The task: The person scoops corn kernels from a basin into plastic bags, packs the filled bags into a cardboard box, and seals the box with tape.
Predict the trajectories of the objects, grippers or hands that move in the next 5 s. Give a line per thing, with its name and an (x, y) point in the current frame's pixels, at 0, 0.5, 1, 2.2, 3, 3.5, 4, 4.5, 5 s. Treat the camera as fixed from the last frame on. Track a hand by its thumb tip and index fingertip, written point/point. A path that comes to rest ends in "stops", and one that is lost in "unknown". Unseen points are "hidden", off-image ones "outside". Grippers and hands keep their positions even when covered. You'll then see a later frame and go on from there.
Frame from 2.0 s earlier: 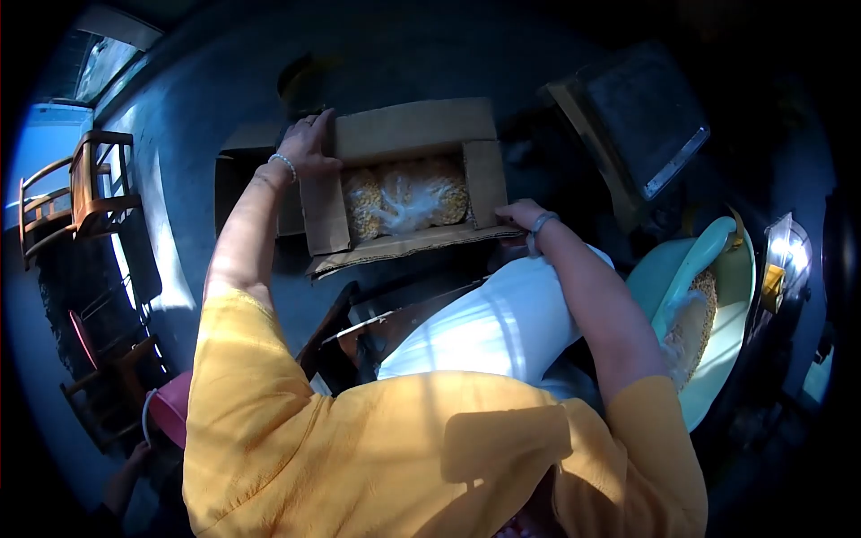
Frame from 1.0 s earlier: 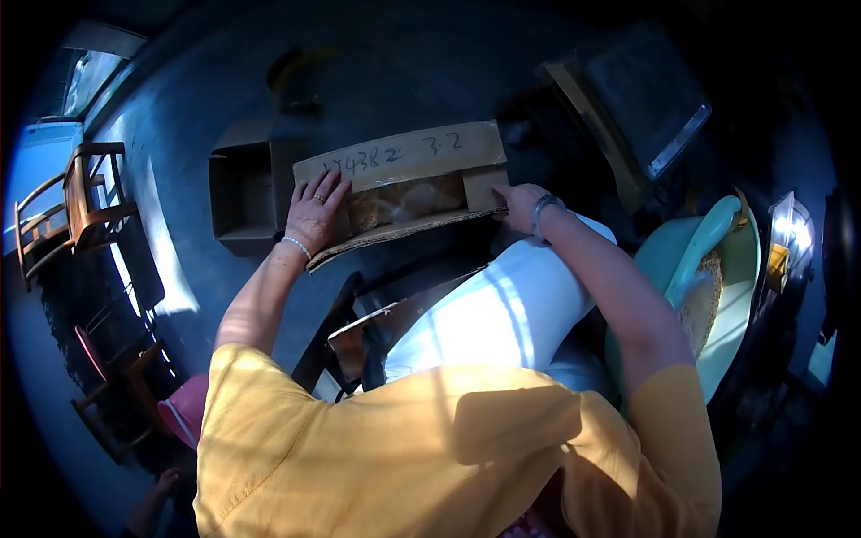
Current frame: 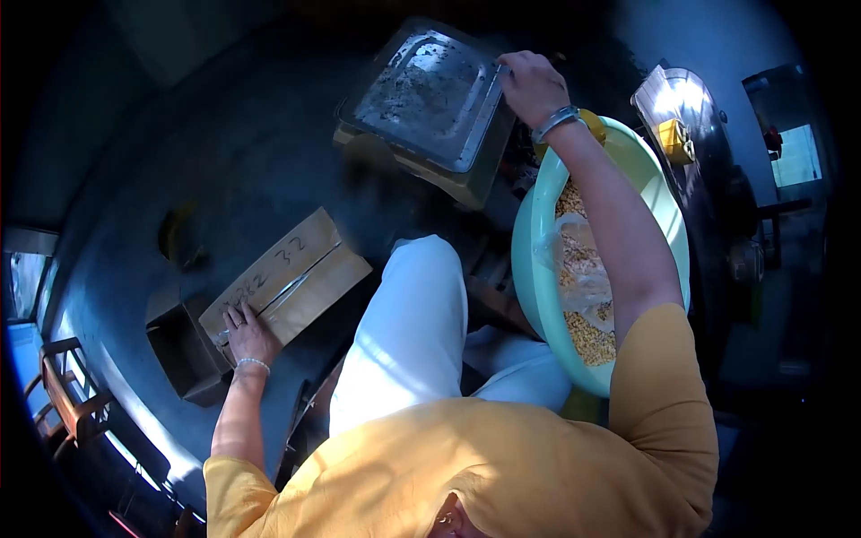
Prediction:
cardboard box with handwritten numbers: (287, 285) (283, 292) (284, 293) (282, 302) stops
strip of yellow tape: (589, 128) (594, 148) (595, 146) (270, 292) (272, 304) (277, 293) stops
left hand: (261, 325)/(242, 303) (257, 324)/(239, 306) (258, 325)/(240, 305) (249, 329)/(235, 310) (227, 324)/(225, 327) (226, 327)/(225, 333) (221, 341)/(217, 342) (219, 346)/(215, 351) (220, 345)/(218, 352)
right hand: (501, 79)/(504, 70) (563, 107)/(571, 100) (557, 114)/(574, 105) (304, 274)/(290, 263) (318, 277)/(315, 268) (336, 250)/(336, 242) (335, 240)/(336, 228) (330, 243)/(333, 229) (332, 236)/(336, 229)

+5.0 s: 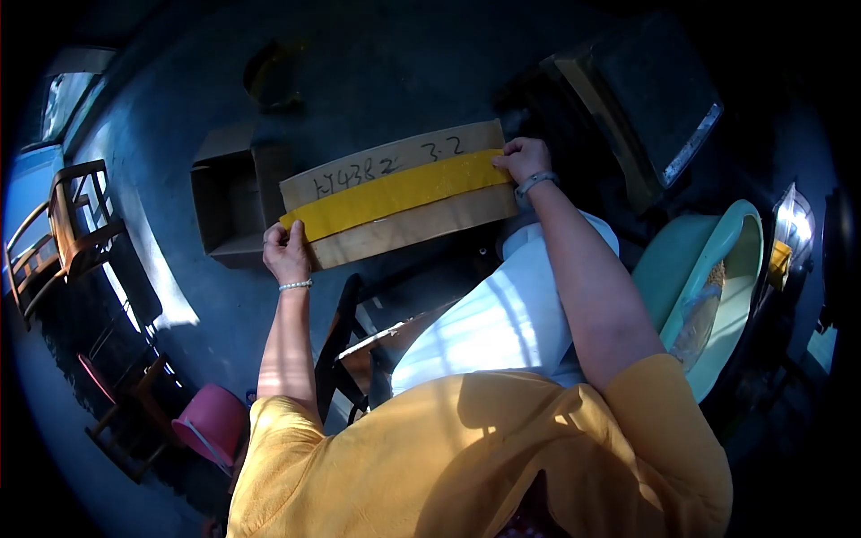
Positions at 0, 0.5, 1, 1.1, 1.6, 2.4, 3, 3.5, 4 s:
strip of yellow tape: (394, 192) (397, 193) (414, 187) (393, 195) (409, 187) stops
small open cardboard box: (235, 202) (235, 202) (235, 202) (235, 202) (235, 202) (235, 202) (238, 202) (234, 198) (213, 90)
left hand: (297, 223)/(289, 229) (302, 219)/(289, 230) (409, 215)/(410, 184) (463, 220)/(465, 179) (332, 223)/(302, 199) (312, 212)/(279, 198) (260, 225)/(268, 237) (255, 235)/(269, 232) (217, 169)/(226, 169)
right hand: (498, 158)/(504, 152) (498, 159)/(510, 152) (497, 158)/(515, 158) (499, 161)/(515, 158) (515, 153)/(526, 143) (554, 177)/(536, 155) (499, 150)/(506, 156) (496, 152)/(504, 153) (516, 151)/(522, 133)

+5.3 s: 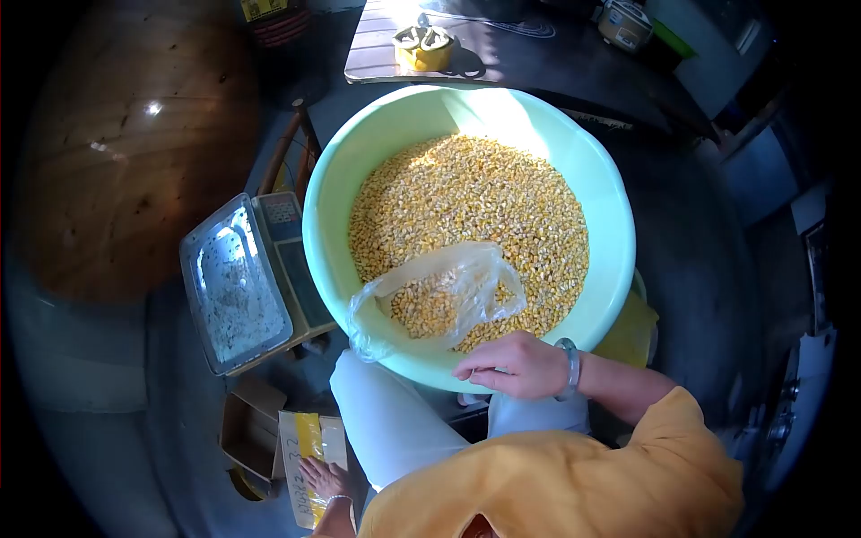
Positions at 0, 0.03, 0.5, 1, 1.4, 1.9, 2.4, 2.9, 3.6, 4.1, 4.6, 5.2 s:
cardboard box with handwritten numbers: (313, 464) (313, 464) (308, 440) (314, 444) (311, 450) (323, 462) (323, 462) (323, 462) (323, 462) (323, 462) hidden hidden
open clear plastic bag of corn: (437, 296) (437, 296) (437, 296) (437, 296) (437, 296) (437, 296) (457, 291) (450, 296) (452, 294) (447, 301) (453, 294) (462, 289)
left hand: (330, 466)/(306, 459) (330, 466)/(306, 459) (321, 453)/(293, 438) (303, 432)/(299, 416) (304, 429)/(297, 414) (362, 319)/(330, 272) (405, 283)/(395, 282) (397, 304)/(375, 266) (404, 283)/(387, 275) (399, 281)/(389, 286) (410, 292)/(395, 286) (412, 285)/(395, 292)
right hand: (473, 381)/(458, 376) (471, 375)/(457, 371) (574, 392)/(561, 381) (601, 401)/(594, 396) (611, 366)/(603, 360) (488, 275)/(494, 236) (522, 217)/(526, 193) (510, 232)/(516, 224) (523, 205)/(524, 222) (416, 279)/(427, 274) (477, 253)/(463, 252) (504, 235)/(504, 220)

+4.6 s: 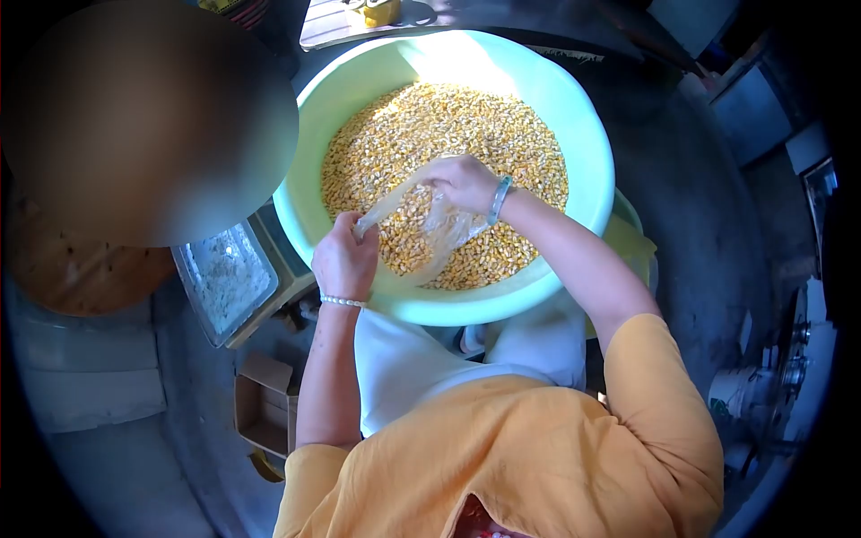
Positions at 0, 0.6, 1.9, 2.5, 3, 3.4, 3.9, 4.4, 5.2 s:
left hand: (373, 226)/(359, 223) (373, 219)/(359, 229) (355, 219)/(348, 212) (357, 219)/(347, 215) (364, 227)/(349, 213) (368, 227)/(351, 212) (376, 224)/(353, 211) (375, 227)/(353, 212) (367, 227)/(350, 211)
right hand: (438, 182)/(424, 183) (472, 167)/(470, 153) (406, 200)/(416, 196) (384, 203)/(381, 199) (459, 241)/(459, 237) (461, 137)/(451, 137) (465, 170)/(476, 161) (467, 155)/(481, 162) (390, 227)/(405, 225)

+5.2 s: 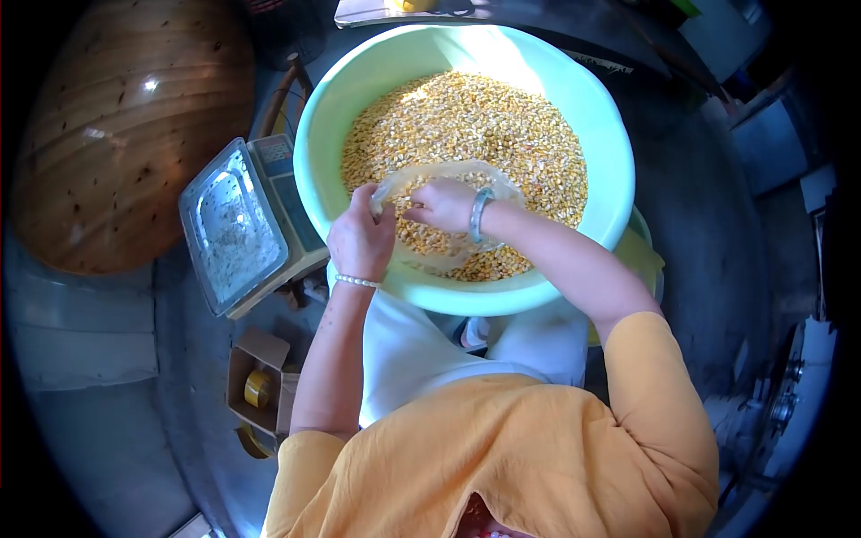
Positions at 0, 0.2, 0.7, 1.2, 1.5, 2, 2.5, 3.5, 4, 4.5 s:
open clear plastic bag of corn: (437, 218) (432, 220) (437, 212) (445, 213) (445, 213) (446, 212) (446, 212) (449, 218) (457, 217) (462, 218)
left hand: (390, 206)/(374, 189) (390, 207)/(375, 192) (388, 207)/(375, 191) (388, 208)/(374, 192) (390, 209)/(375, 192) (391, 210)/(376, 190) (375, 210)/(372, 190) (394, 218)/(384, 209) (402, 214)/(388, 210) (404, 218)/(393, 219)
right hand: (411, 210)/(426, 209) (423, 188)/(433, 187) (458, 228)/(451, 225) (486, 245)/(479, 250) (482, 245)/(478, 248) (475, 248)/(465, 224) (481, 247)/(473, 253) (507, 187)/(499, 188) (508, 167)/(522, 165) (510, 160)/(519, 166)

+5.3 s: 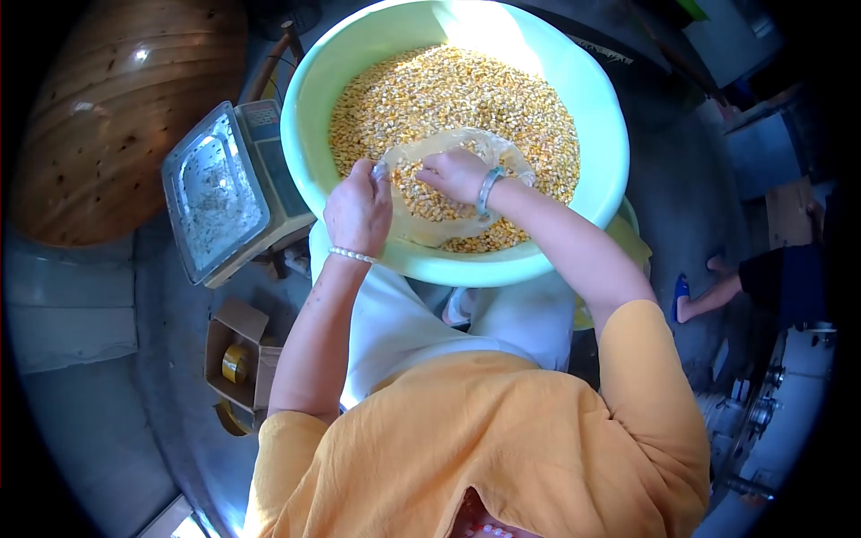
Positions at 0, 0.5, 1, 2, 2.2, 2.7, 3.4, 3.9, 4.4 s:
left hand: (383, 168)/(374, 177) (394, 183)/(376, 169) (395, 179)/(380, 171) (388, 170)/(379, 177) (386, 173)/(378, 177) (379, 166)/(371, 179) (380, 167)/(369, 176) (395, 184)/(377, 172) (388, 194)/(385, 195)
right hand: (422, 175)/(433, 178) (450, 193)/(438, 191) (459, 180)/(451, 177) (498, 130)/(502, 147) (492, 131)/(501, 144) (502, 107)/(510, 119) (434, 157)/(436, 153) (467, 152)/(449, 143) (462, 143)/(471, 137)

